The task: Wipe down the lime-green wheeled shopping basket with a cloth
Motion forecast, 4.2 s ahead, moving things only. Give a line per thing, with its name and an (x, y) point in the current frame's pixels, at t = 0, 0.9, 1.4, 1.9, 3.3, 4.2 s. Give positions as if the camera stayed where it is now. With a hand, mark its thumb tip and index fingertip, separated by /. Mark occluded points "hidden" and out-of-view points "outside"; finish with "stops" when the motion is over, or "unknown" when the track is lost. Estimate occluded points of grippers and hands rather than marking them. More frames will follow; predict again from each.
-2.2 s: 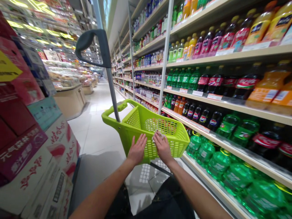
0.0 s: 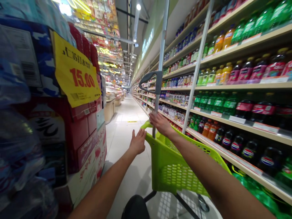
lime-green wheeled shopping basket: (180, 159) (184, 166) (183, 163) (174, 156) (158, 157) (169, 161)
small whitish cloth: (152, 117) (160, 146) (164, 147) (172, 152) (159, 145) (180, 147)
left hand: (142, 144)/(146, 131) (148, 144)/(147, 138) (151, 148)/(148, 142) (162, 154)/(159, 150) (157, 147)/(160, 142) (182, 154)/(183, 141)
right hand: (152, 122)/(148, 117) (162, 148)/(158, 139) (164, 151)/(161, 143) (167, 160)/(164, 150) (165, 149)/(159, 145) (185, 137)/(182, 128)

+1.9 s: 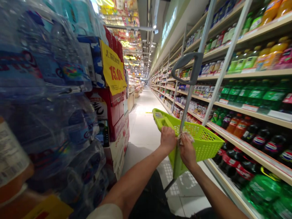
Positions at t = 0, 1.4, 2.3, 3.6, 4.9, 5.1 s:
lime-green wheeled shopping basket: (188, 141) (173, 139) (183, 143) (182, 142) (184, 142) (185, 144)
small whitish cloth: (186, 137) (175, 130) (195, 133) (196, 136) (160, 123) (174, 130)
left hand: (177, 138)/(174, 134) (173, 131)/(176, 128) (196, 139)/(198, 129) (197, 138)/(202, 135) (164, 124)/(165, 121) (171, 129)/(174, 125)
right hand: (181, 143)/(179, 135) (180, 133)/(174, 129) (200, 125)/(199, 117) (224, 142)/(227, 131) (207, 146)/(202, 141) (208, 147)/(203, 142)

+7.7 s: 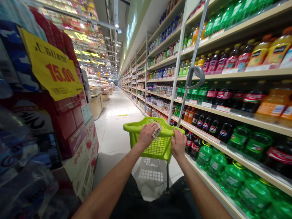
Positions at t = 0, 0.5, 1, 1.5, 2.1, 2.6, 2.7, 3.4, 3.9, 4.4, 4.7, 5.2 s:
small whitish cloth: (156, 131) (166, 133) (152, 128) (145, 128) (154, 129) (154, 127) (159, 128) (147, 123) (158, 127) (156, 126) (152, 125) (153, 125)
left hand: (158, 133)/(160, 127) (168, 134)/(170, 129) (155, 130)/(157, 125) (145, 128)/(147, 123) (154, 132)/(156, 127) (152, 131)/(155, 124) (156, 133)/(160, 126) (145, 127)/(150, 124) (157, 131)/(159, 126) (153, 129)/(157, 126) (149, 129)/(152, 126) (147, 129)/(152, 126)
right hand: (173, 137)/(173, 130) (179, 134)/(182, 125) (173, 133)/(171, 126) (166, 133)/(164, 130) (167, 135)/(164, 131) (166, 135)/(164, 131) (167, 135)/(165, 131) (167, 136)/(165, 131) (168, 136)/(165, 131) (168, 136)/(165, 131) (166, 134)/(164, 129) (165, 135)/(163, 130)

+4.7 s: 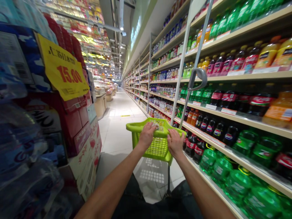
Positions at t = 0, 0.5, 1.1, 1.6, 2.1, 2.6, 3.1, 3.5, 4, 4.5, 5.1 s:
small whitish cloth: (156, 126) (156, 126) (150, 126) (161, 128) (165, 129) (162, 129) (163, 128) (157, 127) stops
left hand: (152, 130)/(156, 127) (150, 130)/(155, 127) (145, 130)/(150, 126) (157, 132)/(162, 129) (161, 134)/(166, 131) (158, 134)/(163, 131) (158, 133)/(163, 130) (151, 131)/(156, 128) (151, 131)/(156, 128) (153, 131)/(158, 128) (159, 134)/(156, 121)
right hand: (169, 136)/(167, 130) (168, 136)/(166, 131) (169, 137)/(166, 131) (170, 137)/(167, 131) (170, 137)/(170, 129) (170, 138)/(169, 130) (170, 138)/(169, 130) (171, 138)/(169, 130) (171, 138)/(169, 130) (171, 137)/(169, 130) (156, 130)/(156, 123)

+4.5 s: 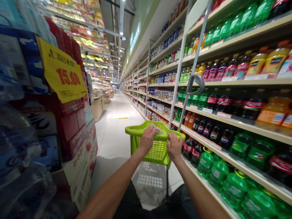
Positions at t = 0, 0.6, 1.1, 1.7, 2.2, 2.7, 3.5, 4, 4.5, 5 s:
small whitish cloth: (156, 130) (155, 130) (171, 134) (179, 134) (176, 131) (161, 131) (185, 129) (187, 133) (192, 136) (192, 136)
left hand: (151, 134)/(156, 131) (156, 137)/(154, 124) (145, 137)/(146, 129) (145, 136)/(145, 129) (149, 137)/(148, 129) (152, 140)/(150, 133) (158, 148)/(158, 136) (157, 150)/(158, 138) (155, 152)/(157, 140) (157, 154)/(160, 141)
right hand: (168, 140)/(167, 133) (154, 133)/(154, 126) (172, 136)/(168, 132) (180, 138)/(176, 131) (177, 136)/(173, 130) (164, 138)/(159, 132) (188, 136)/(184, 133) (186, 140)/(181, 135) (190, 145)/(185, 140) (191, 148)/(186, 142)

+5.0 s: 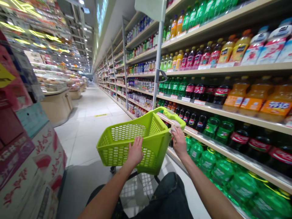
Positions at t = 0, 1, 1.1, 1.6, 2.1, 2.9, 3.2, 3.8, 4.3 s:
lime-green wheeled shopping basket: (137, 141) (137, 143) (137, 143) (137, 143) (137, 143) (140, 143) (141, 143) (142, 141) (143, 141)
small whitish cloth: (174, 128) (162, 130) (153, 134) (164, 130) (157, 133) (152, 134) (159, 131) (136, 139) (114, 158)
left hand: (140, 152)/(142, 138) (138, 155)/(140, 141) (138, 155)/(140, 141) (137, 154)/(139, 141) (134, 154)/(134, 141) (130, 156)/(129, 142) (125, 157)/(125, 143) (105, 163)/(105, 149) (101, 164)/(105, 149)
right hand: (174, 139)/(169, 135) (164, 134)/(160, 131) (159, 137)/(154, 135) (170, 135)/(164, 128) (164, 139)/(157, 132) (158, 140)/(153, 132) (160, 138)/(156, 130) (140, 143)/(135, 137) (116, 166)/(112, 164)

